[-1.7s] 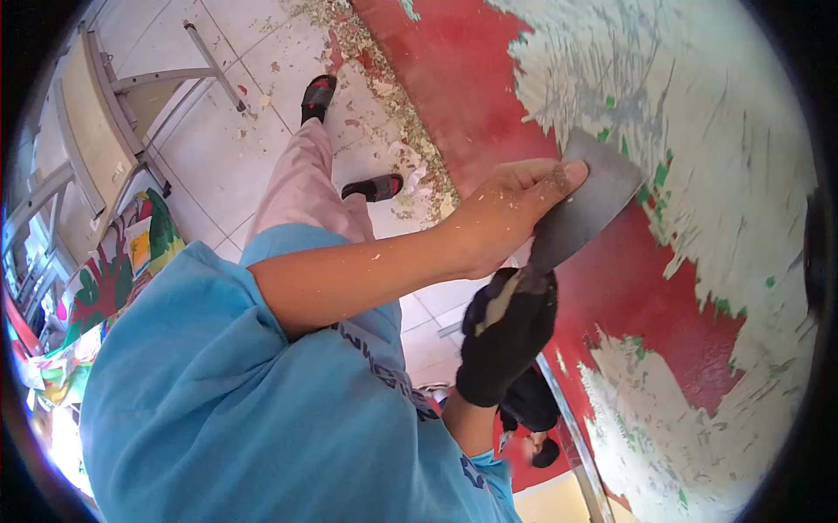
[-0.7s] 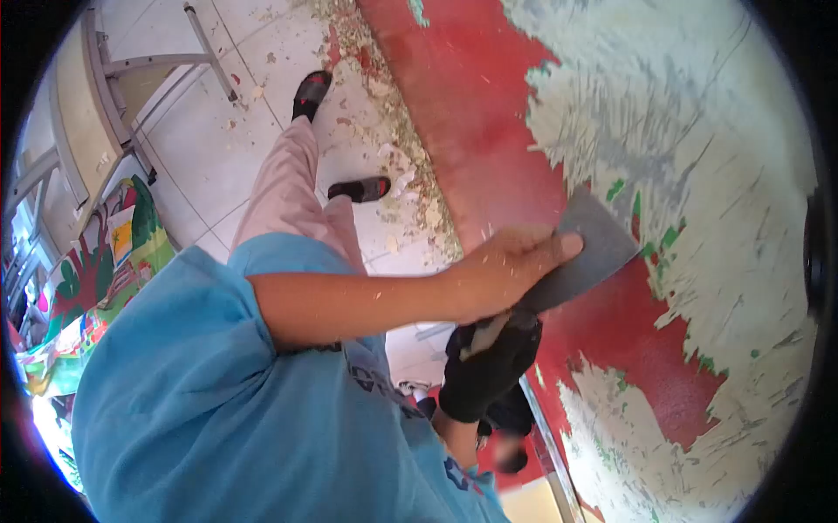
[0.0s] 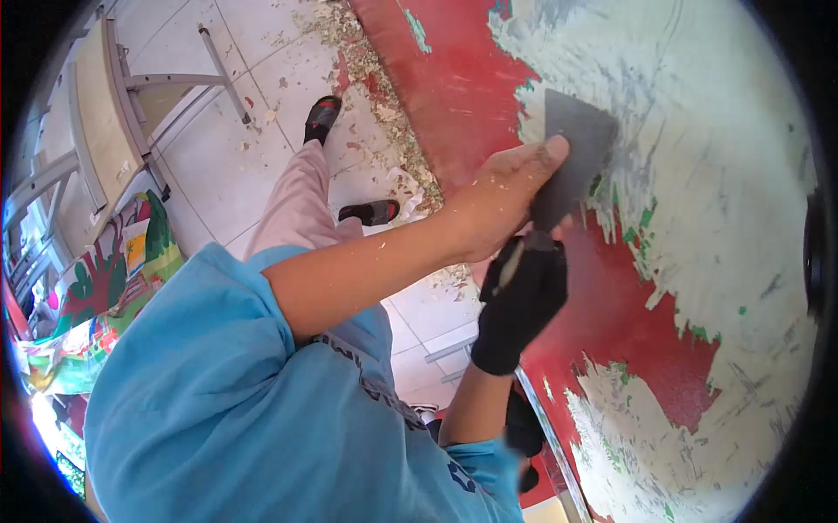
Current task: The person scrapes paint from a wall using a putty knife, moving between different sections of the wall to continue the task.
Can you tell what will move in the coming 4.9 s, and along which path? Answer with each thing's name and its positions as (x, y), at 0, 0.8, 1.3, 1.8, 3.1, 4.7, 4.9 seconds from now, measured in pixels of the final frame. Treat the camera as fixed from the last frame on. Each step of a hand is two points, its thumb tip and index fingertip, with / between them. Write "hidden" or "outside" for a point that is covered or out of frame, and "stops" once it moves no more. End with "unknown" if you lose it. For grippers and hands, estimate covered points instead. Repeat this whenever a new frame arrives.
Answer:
metal putty knife: (560, 186) (550, 110) outside hidden hidden hidden hidden
left hand: (560, 157)/(566, 202) (520, 23)/(560, 85) outside unknown
right hand: (513, 254)/(531, 248) (495, 186)/(503, 179) (469, 16)/(464, 27) unknown

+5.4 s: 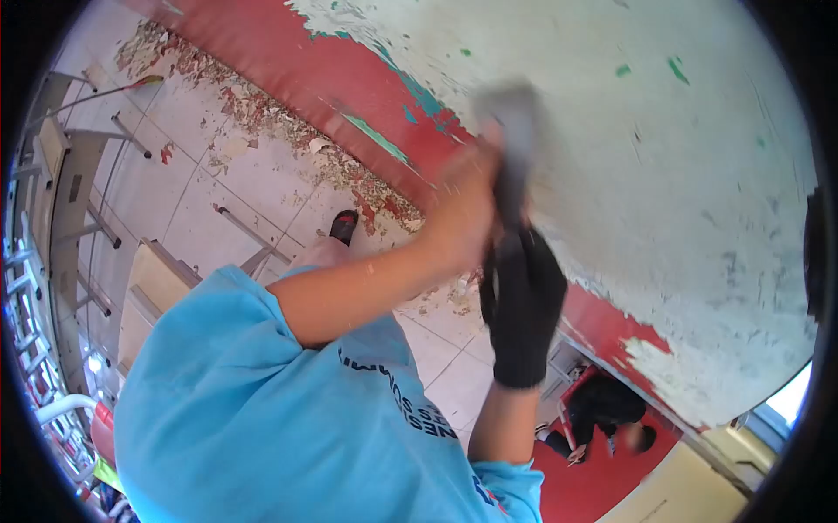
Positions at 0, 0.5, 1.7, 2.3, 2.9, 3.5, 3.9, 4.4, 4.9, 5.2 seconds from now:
metal putty knife: (512, 170) (383, 118) (494, 339) (487, 286) outside hidden hidden hidden hidden hidden
left hand: (491, 129)/(513, 172) (350, 74)/(383, 86) (503, 308)/(489, 300) (435, 239)/(452, 219) unknown
right hand: (497, 234)/(495, 225) (398, 199)/(402, 170) (505, 360)/(494, 359) (489, 343)/(482, 320) (556, 225)/outside unknown

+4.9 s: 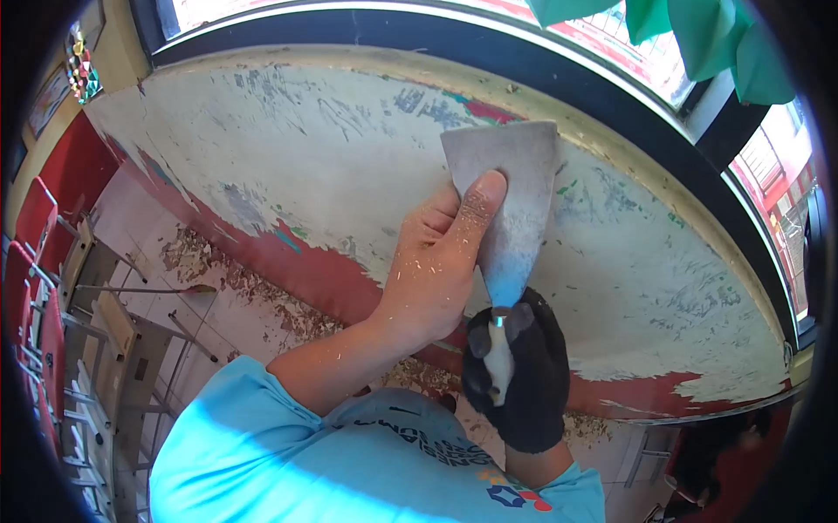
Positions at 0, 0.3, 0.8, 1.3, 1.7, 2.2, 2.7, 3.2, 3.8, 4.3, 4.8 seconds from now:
metal putty knife: (507, 242) (502, 250) (500, 249) (507, 260) (518, 256) (570, 252) (588, 235) (572, 213) (552, 197) (409, 120) (259, 187)
left hand: (489, 184)/(516, 194) (480, 178)/(501, 194) (483, 180)/(508, 189) (494, 184)/(518, 192) (501, 191)/(531, 198) (528, 179)/(570, 208) (536, 171)/(582, 199) (516, 158)/(566, 180) (475, 138)/(529, 156) (356, 104)/(407, 94) (238, 180)/(259, 175)
right hand: (520, 316)/(488, 307) (515, 306)/(482, 296) (511, 308)/(477, 290) (521, 311)/(484, 298) (537, 319)/(501, 299) (590, 359)/(594, 312) (630, 340)/(625, 305) (622, 332)/(618, 301) (601, 318)/(603, 276) (470, 209)/(483, 182) (271, 234)/(275, 219)

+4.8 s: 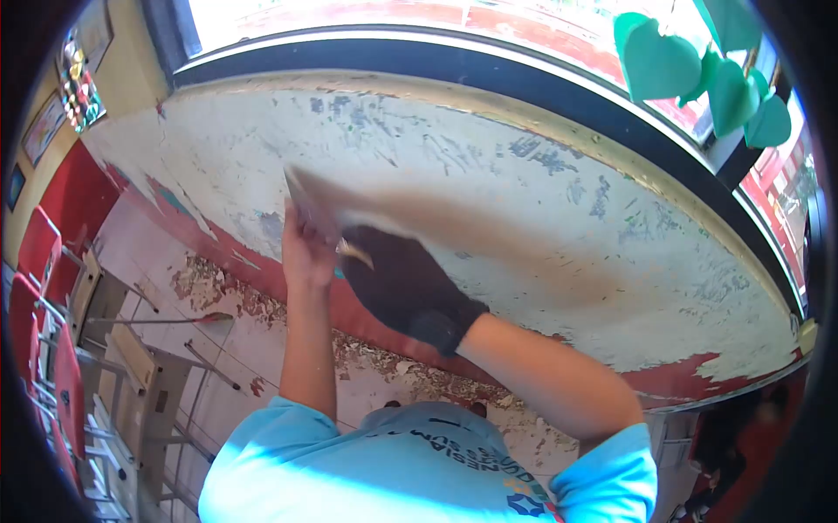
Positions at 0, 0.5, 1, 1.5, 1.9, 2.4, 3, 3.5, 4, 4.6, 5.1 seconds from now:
metal putty knife: (322, 217) (452, 343) (462, 248) (465, 225) (464, 224) (450, 225) (392, 199) (318, 174) (303, 194) (447, 354) (477, 386)
left hand: (288, 209)/(309, 203) (337, 357)/(342, 354) (438, 239)/(491, 250) (420, 189)/(475, 214) (437, 197)/(486, 221) (409, 187)/(453, 205) (350, 168)/(403, 179) (299, 157)/(332, 161) (287, 176)/(320, 181) (372, 343)/(384, 352) (326, 419)/(324, 425)
right hand: (357, 266)/(354, 250) (475, 378)/(474, 363) (488, 324)/(493, 285) (485, 292)/(486, 261) (482, 300)/(490, 268) (477, 289)/(475, 261) (413, 265)/(414, 237) (352, 237)/(357, 212) (319, 249)/(319, 223) (457, 379)/(457, 379) (562, 491)/(560, 494)

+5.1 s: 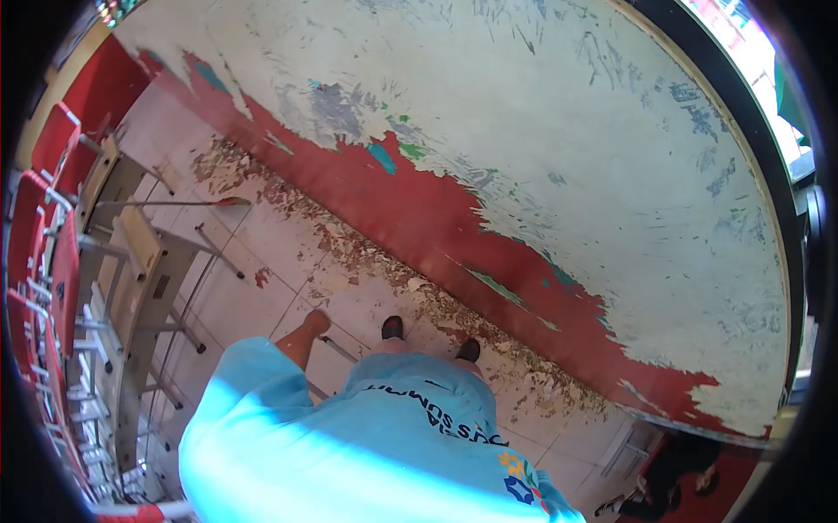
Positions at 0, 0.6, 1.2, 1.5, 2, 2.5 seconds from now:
metal putty knife: (505, 326) (520, 366) (514, 370) (501, 385) (518, 387) (514, 388)
left hand: (331, 324)/(327, 330) (508, 348)/(501, 341) (477, 352)/(476, 346) (481, 372)/(486, 368) (514, 381)/(525, 374) (514, 358)/(524, 360)
right hand: (533, 458)/(530, 459) (537, 383)/(528, 382) (525, 408)/(516, 405) (509, 411)/(500, 406) (512, 417)/(504, 410) (645, 423)/(646, 410)

